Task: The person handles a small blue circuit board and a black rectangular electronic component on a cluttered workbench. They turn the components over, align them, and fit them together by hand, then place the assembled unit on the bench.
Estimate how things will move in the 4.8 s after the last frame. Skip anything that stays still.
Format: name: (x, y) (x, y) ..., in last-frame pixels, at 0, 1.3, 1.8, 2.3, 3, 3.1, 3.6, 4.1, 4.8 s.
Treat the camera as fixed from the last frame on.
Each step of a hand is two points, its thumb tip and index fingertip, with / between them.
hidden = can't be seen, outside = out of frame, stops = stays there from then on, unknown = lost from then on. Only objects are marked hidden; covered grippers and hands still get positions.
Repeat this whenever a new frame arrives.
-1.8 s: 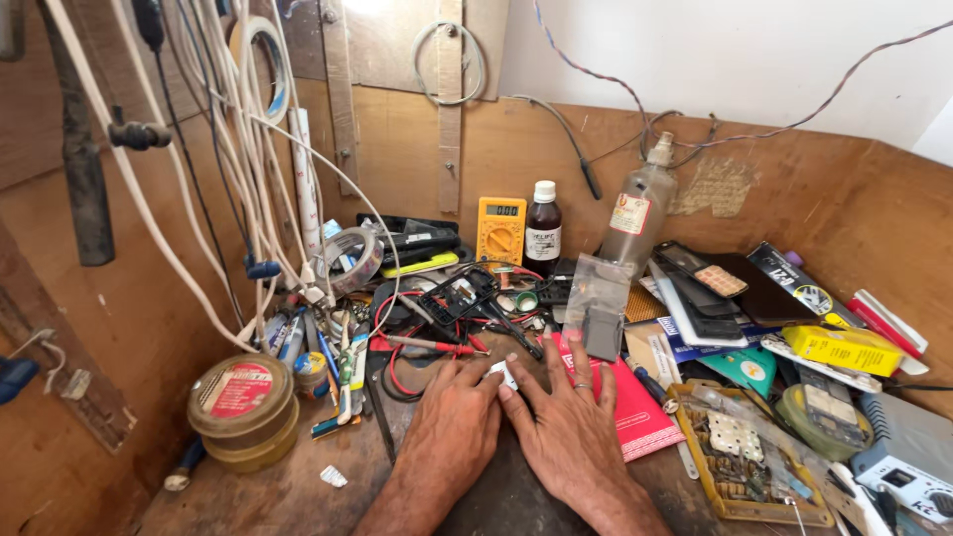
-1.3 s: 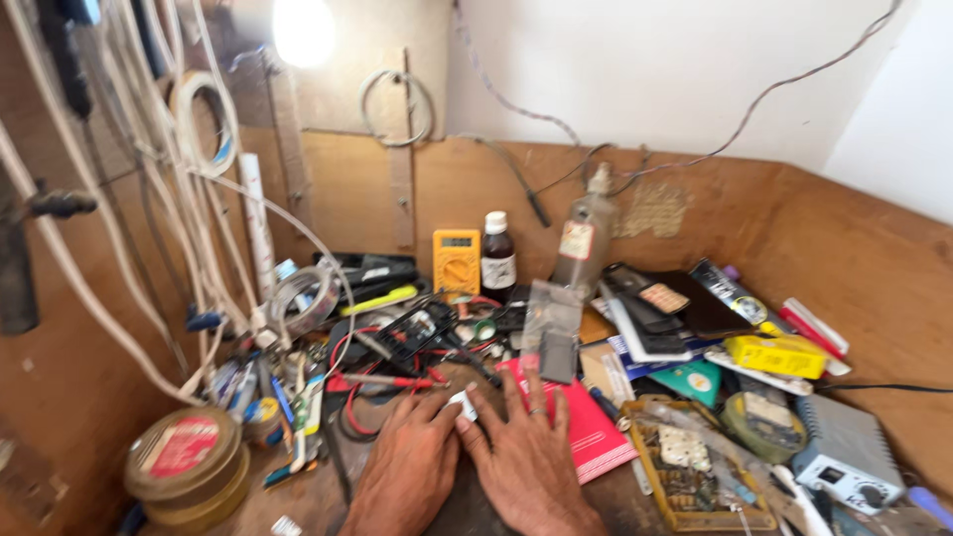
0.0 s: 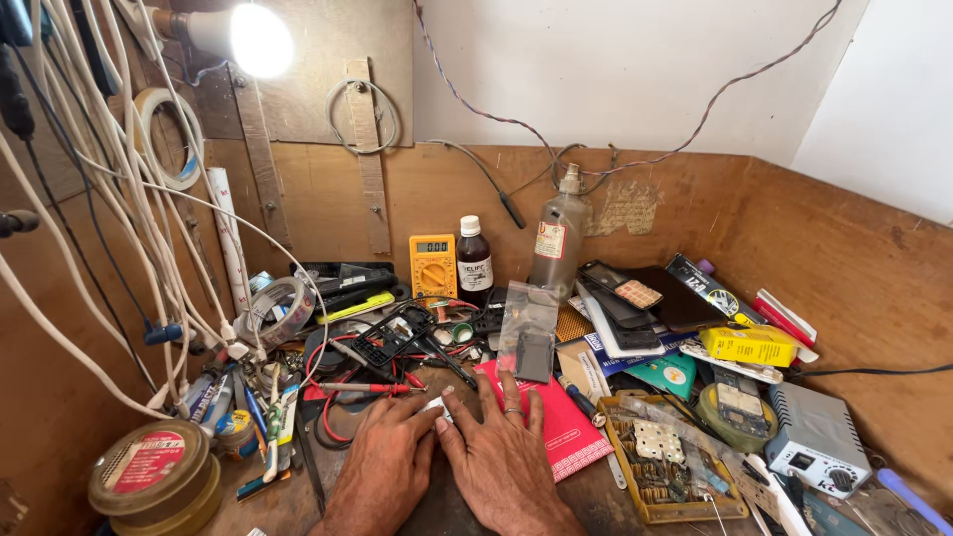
blue phone circuit board with screen and white keypad: (436, 409) (461, 389) (458, 373) (431, 383) (445, 409) (448, 404) (454, 399) (460, 394) (451, 354)
left hand: (429, 435)/(436, 407) (450, 435)/(420, 350) (438, 384)/(393, 370) (435, 393)/(422, 368) (464, 410)/(456, 371) (468, 410)/(462, 369) (466, 415)/(466, 372) (461, 403)/(445, 362) (426, 372)/(382, 355)
right hand: (440, 426)/(449, 388) (499, 382)/(490, 381) (506, 377)/(496, 377) (476, 385)/(486, 392) (430, 326)/(467, 282) (439, 313)/(477, 271) (429, 318)/(464, 274) (488, 351)/(503, 337) (482, 373)/(490, 370)

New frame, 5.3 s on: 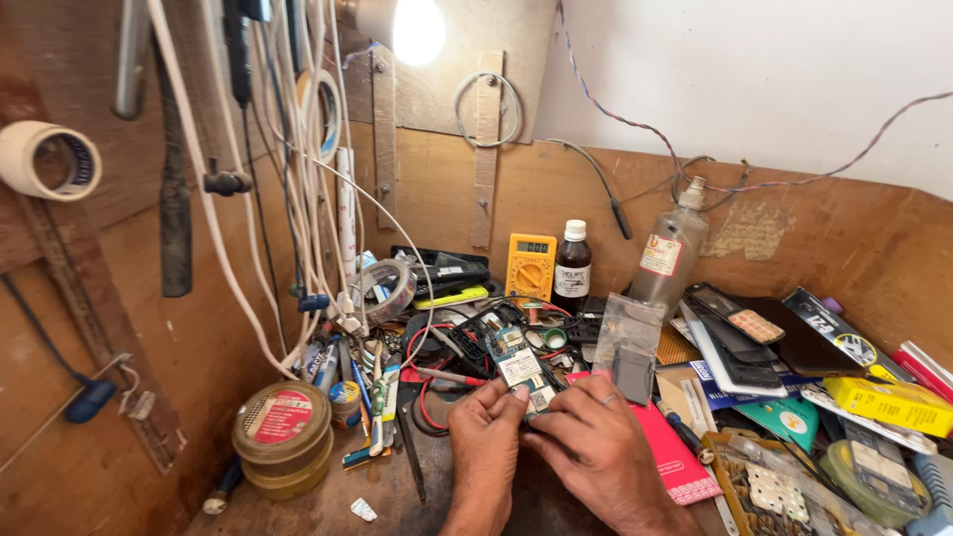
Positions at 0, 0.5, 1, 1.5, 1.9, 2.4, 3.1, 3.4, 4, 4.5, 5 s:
blue phone circuit board with screen and white keypad: (521, 371) (553, 382) (557, 387) (561, 382) (555, 378) (560, 375) (571, 374) (578, 369) (594, 353) (604, 350) (608, 351)
black plastic phone housing frame: (479, 331) (479, 331) (479, 331) (479, 331) (479, 331) (479, 331) (479, 331) (479, 331) (479, 331) (479, 331) (496, 320)
left hand: (525, 387)/(532, 375) (548, 398)/(542, 384) (562, 414)/(548, 390) (561, 415)/(551, 399) (553, 411)/(548, 392) (552, 409)/(529, 381) (567, 410)/(527, 361) (570, 409)/(531, 365) (515, 380)/(499, 368) (491, 354)/(477, 311) (498, 357)/(488, 312)
right hand: (531, 443)/(539, 421) (566, 397)/(561, 397) (572, 397)/(570, 390) (578, 393)/(575, 384) (584, 382)/(568, 393) (589, 386)/(566, 383) (600, 381)/(567, 373) (607, 378)/(571, 369) (618, 367)/(591, 352) (637, 364)/(594, 346) (643, 361)/(598, 344)

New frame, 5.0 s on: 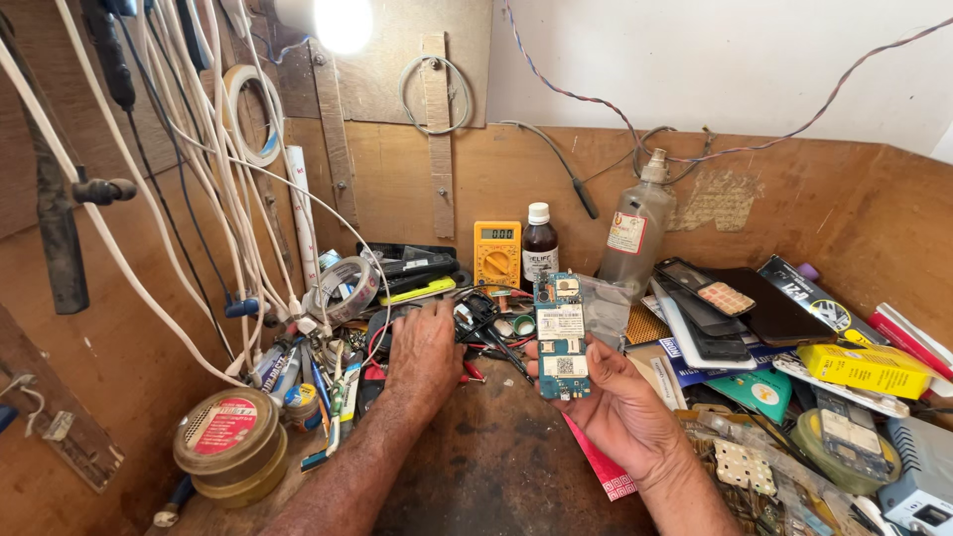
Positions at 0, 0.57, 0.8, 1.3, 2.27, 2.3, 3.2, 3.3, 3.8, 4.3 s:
blue phone circuit board with screen and white keypad: (561, 337) (575, 323) (577, 322) (568, 327) (515, 339) (512, 341) (498, 371) stops
black plastic phone housing frame: (457, 311) (480, 297) (483, 359) (487, 361) (509, 381) (509, 381) (494, 376) stops
left hand: (461, 349)/(449, 304) (473, 331)/(464, 317) (497, 361)/(496, 333) (485, 364)/(490, 338) (472, 351)/(492, 330) (475, 352)/(493, 331) (482, 362)/(484, 330) (484, 366)/(487, 332) (480, 361)/(488, 331) (477, 360)/(490, 335)
right hand: (594, 345)/(553, 330) (606, 333)/(568, 321) (609, 331)/(570, 323) (599, 339)/(565, 324) (522, 371)/(529, 345) (517, 373)/(526, 344) (490, 394)/(514, 359) stops

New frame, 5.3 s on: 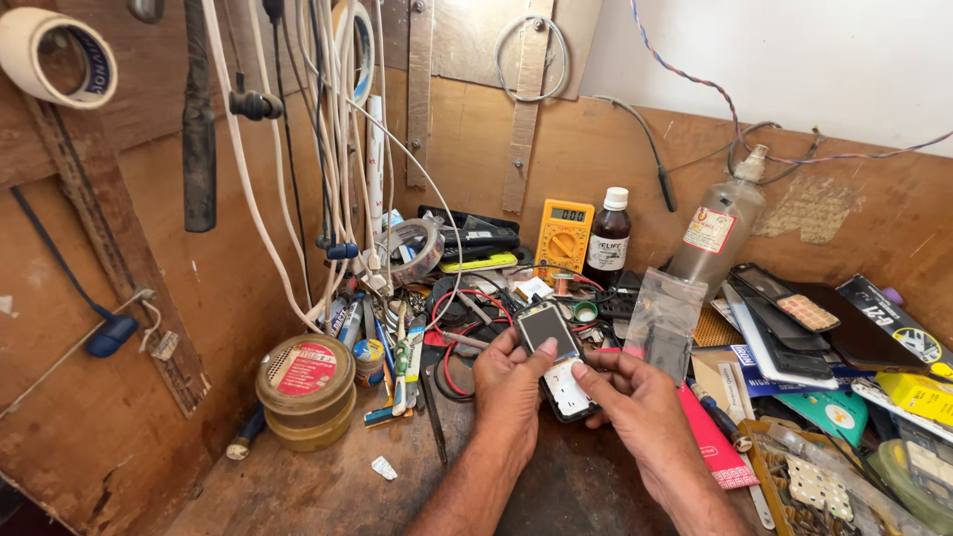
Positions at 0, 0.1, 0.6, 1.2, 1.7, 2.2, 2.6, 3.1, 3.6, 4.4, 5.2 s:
blue phone circuit board with screen and white keypad: (555, 360) (549, 355) (531, 362) (535, 362) (567, 343) (571, 345) (573, 348) (573, 342) (592, 351) (577, 344) (591, 356)
black plastic phone housing frame: (554, 372) (546, 366) (530, 370) (533, 369) (566, 349) (570, 351) (573, 354) (573, 348) (596, 358) (575, 350) (572, 343)
left hand: (553, 343)/(543, 322) (541, 334)/(533, 318) (532, 323)/(526, 308) (536, 328)/(530, 312) (574, 356)/(572, 363) (579, 364)/(577, 370) (577, 366)/(578, 373) (573, 354)/(570, 374) (572, 359)/(582, 349) (552, 342)/(545, 328) (536, 322)/(561, 340)
right hand: (579, 370)/(578, 366) (572, 378)/(573, 371) (557, 389)/(559, 394) (568, 383)/(561, 385) (597, 368)/(583, 367) (594, 367)/(583, 368) (589, 374)/(580, 375) (599, 363)/(586, 368) (633, 339)/(610, 355) (596, 366)/(627, 336) (577, 391)/(616, 359)

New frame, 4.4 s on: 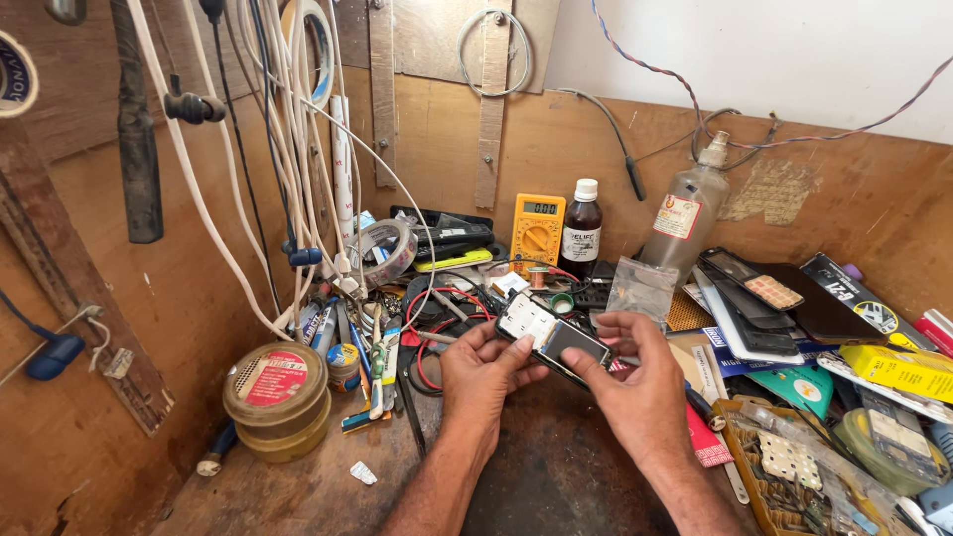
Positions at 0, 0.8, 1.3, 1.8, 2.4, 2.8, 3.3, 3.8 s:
blue phone circuit board with screen and white keypad: (552, 337) (567, 348) (563, 354) (573, 356) (609, 333) (577, 353) (565, 357) (587, 352)
black plastic phone housing frame: (551, 342) (547, 337) (547, 351) (554, 359) (563, 360) (565, 378) (555, 369) (545, 361)
left hand: (527, 337)/(520, 322) (510, 317)/(537, 334) (501, 316)/(526, 330) (513, 324)/(532, 330) (516, 323)/(506, 314) (540, 334)/(542, 337) (532, 337)/(536, 344) (506, 338)/(499, 341)
right hand: (572, 358)/(601, 326) (555, 384)/(592, 349) (558, 374)/(583, 352) (590, 351)/(590, 342) (628, 328)/(624, 327) (590, 346)/(587, 341) (550, 382)/(551, 334) (572, 373)/(578, 336)

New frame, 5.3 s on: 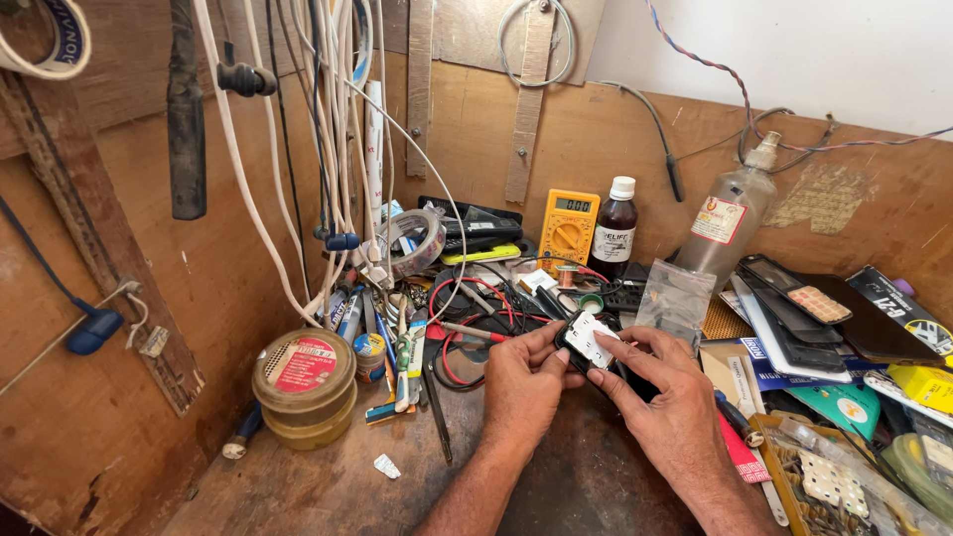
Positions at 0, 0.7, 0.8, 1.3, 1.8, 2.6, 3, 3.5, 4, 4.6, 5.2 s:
left hand: (564, 353)/(567, 323) (568, 351)/(571, 320) (568, 351)/(570, 322) (567, 353)/(568, 322) (569, 355)/(571, 327) (584, 355)/(581, 305) (587, 356)/(584, 304) (591, 361)/(591, 314) (595, 375)/(594, 306) (590, 371)/(588, 313) (593, 376)/(591, 315)

